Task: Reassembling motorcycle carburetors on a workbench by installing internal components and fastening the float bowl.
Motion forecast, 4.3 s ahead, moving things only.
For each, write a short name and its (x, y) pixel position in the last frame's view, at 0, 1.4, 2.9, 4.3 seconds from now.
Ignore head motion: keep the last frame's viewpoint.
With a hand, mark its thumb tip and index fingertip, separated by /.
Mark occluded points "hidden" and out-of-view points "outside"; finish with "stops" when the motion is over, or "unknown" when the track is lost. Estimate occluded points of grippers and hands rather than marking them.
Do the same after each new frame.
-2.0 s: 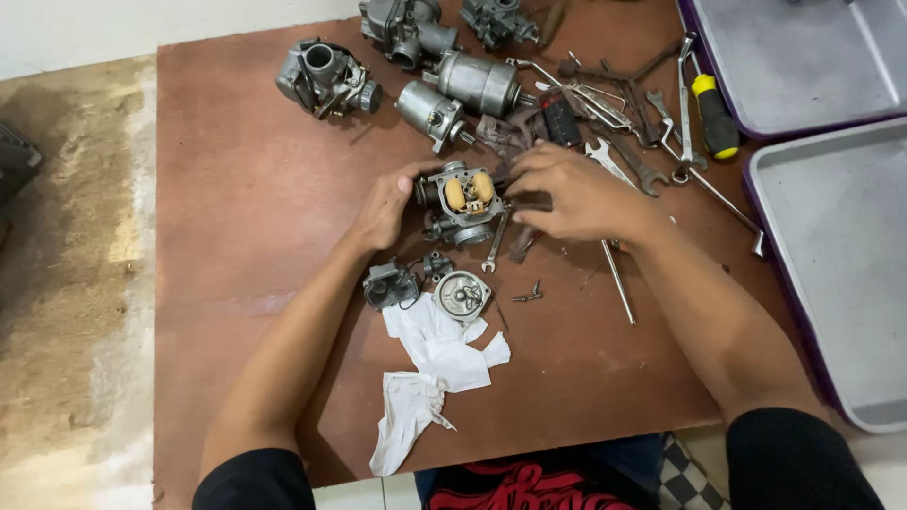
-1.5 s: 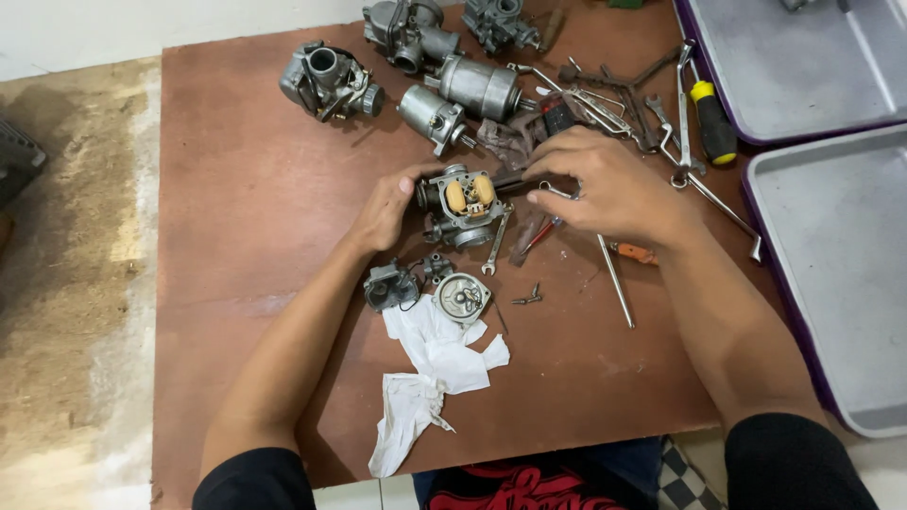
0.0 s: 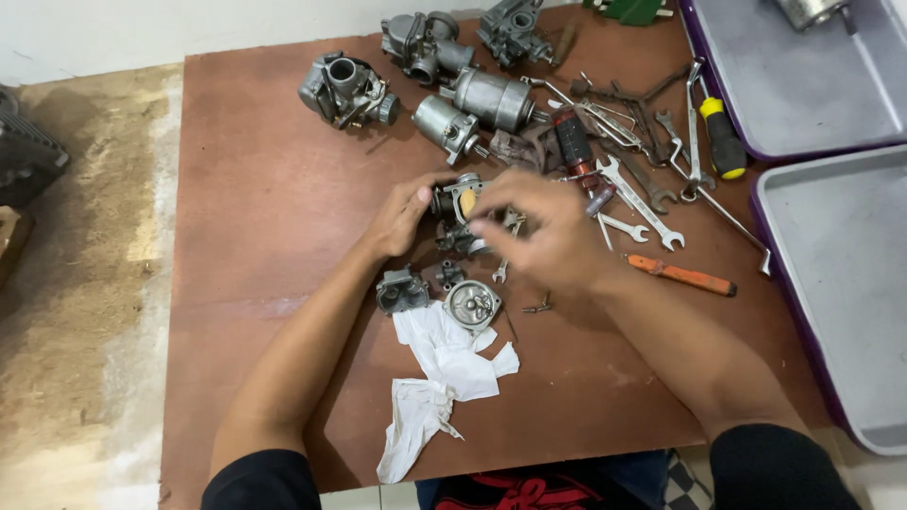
left hand: (425, 186)/(456, 176) (429, 194)/(451, 175) (436, 197)/(456, 176) (453, 214)/(458, 180)
right hand: (478, 223)/(471, 218) (505, 183)/(502, 175) (503, 182)/(494, 171) (493, 229)/(487, 173)

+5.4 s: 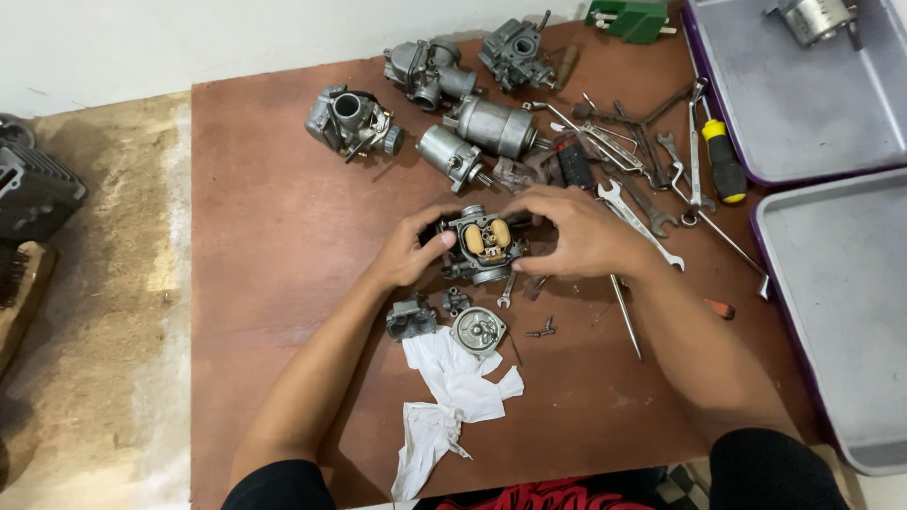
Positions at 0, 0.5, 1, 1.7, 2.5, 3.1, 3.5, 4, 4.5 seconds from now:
thin black rubber gasket: (488, 239) (487, 239) (486, 239) (486, 238) (486, 238) (486, 235) (486, 234) (490, 233) (507, 209)
left hand: (455, 238)/(462, 213) (458, 249)/(462, 212) (460, 255)/(463, 212) (464, 261)/(463, 212) (450, 237)/(462, 210) (442, 228)/(460, 207) (441, 227)/(460, 207) (435, 221)/(460, 204) (433, 218)/(461, 205)
right hand: (515, 268)/(505, 213) (516, 258)/(509, 215) (513, 261)/(508, 219) (511, 258)/(509, 215) (516, 263)/(503, 213) (505, 268)/(520, 259) (503, 265)/(517, 263) (517, 216)/(526, 214) (548, 208)/(539, 194)

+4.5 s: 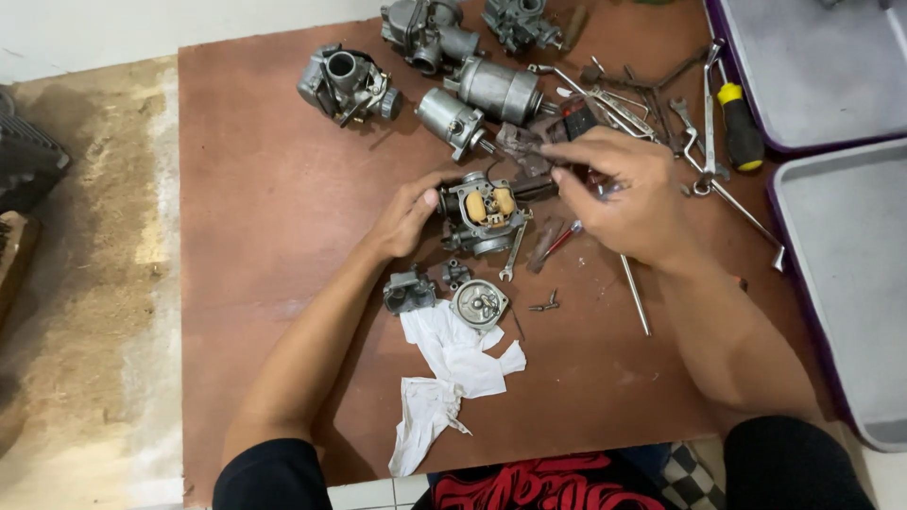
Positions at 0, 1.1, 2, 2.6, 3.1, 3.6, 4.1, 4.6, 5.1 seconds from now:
thin black rubber gasket: (512, 173) (421, 312) (479, 219) (483, 211) stops
right hand: (555, 172)/(546, 156) (448, 297)/(430, 284) (496, 236)/(483, 233) (524, 216)/(511, 209) (539, 212)/(516, 200) (526, 221)/(512, 202) (522, 212)/(512, 205) (515, 211)/(509, 210) (510, 207)/(507, 207)

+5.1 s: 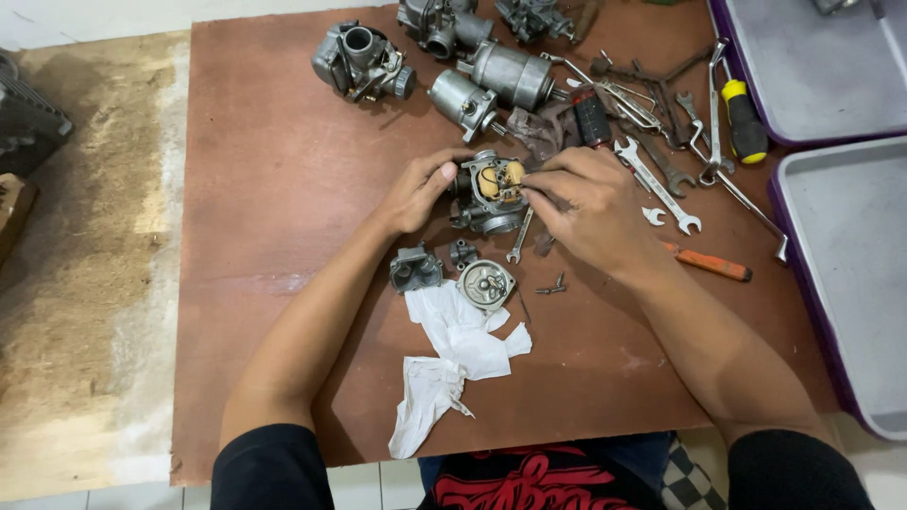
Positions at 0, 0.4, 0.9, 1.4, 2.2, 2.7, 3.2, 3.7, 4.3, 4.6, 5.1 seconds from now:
right hand: (527, 184)/(525, 183) (526, 188)/(521, 186) (534, 199)/(524, 184) (527, 200)/(518, 199) (521, 195)/(507, 193) (545, 175)/(544, 162) (528, 198)/(528, 174) (527, 198)/(523, 192) (533, 192)/(521, 182) (520, 194)/(513, 186) (513, 194)/(516, 186)

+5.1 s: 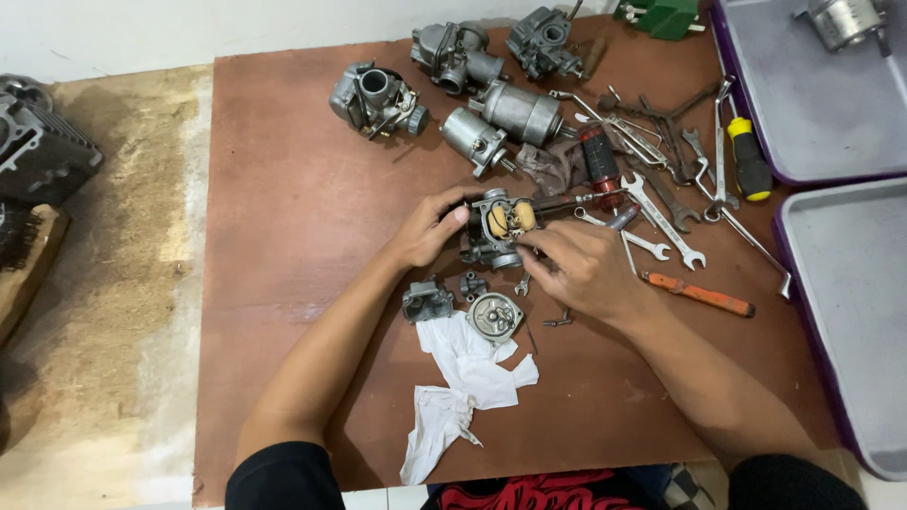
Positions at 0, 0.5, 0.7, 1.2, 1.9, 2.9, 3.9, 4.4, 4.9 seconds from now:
gray metal float bowl: (428, 302) (428, 302) (428, 302) (428, 302) (428, 302) (434, 313) (587, 173) (575, 269) (572, 295)
right hand: (522, 247)/(525, 239) (523, 246)/(525, 242) (519, 253)/(518, 247) (557, 231)/(550, 217) (541, 245)/(544, 206) (439, 312)/(434, 305) (616, 193)/(606, 125) (600, 297)/(586, 249) (584, 320)/(573, 292)

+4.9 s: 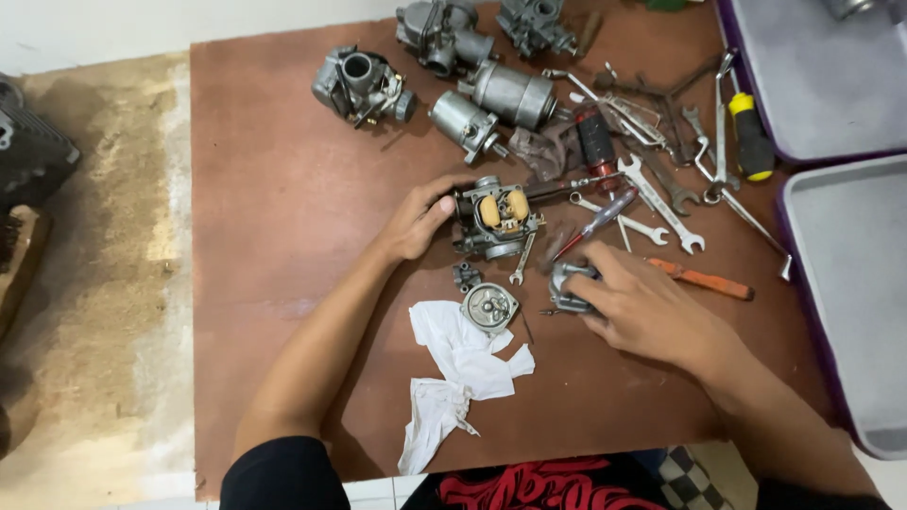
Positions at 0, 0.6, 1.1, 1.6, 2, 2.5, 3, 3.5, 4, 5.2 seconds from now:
open carburetor body with yellow floats: (497, 217) (496, 218) (502, 232) (502, 239) (502, 232) (502, 234) (501, 233) (502, 235) stops
left hand: (450, 201)/(475, 182) (446, 206)/(474, 185) (455, 223)/(479, 203) (459, 234)/(479, 212) (464, 227)/(486, 205) (465, 226)/(485, 206) (464, 227)/(484, 208) (465, 229)/(484, 209) (466, 229)/(485, 211) (464, 237)/(483, 217)
right hand: (587, 317)/(576, 290) (590, 296)/(587, 283) (514, 328)/(511, 314) (499, 330)/(513, 330) (494, 315)/(512, 320) (507, 305)/(498, 305) (508, 320)/(505, 322) (497, 320)/(505, 328) (506, 330)/(510, 335) (511, 307)/(498, 298)

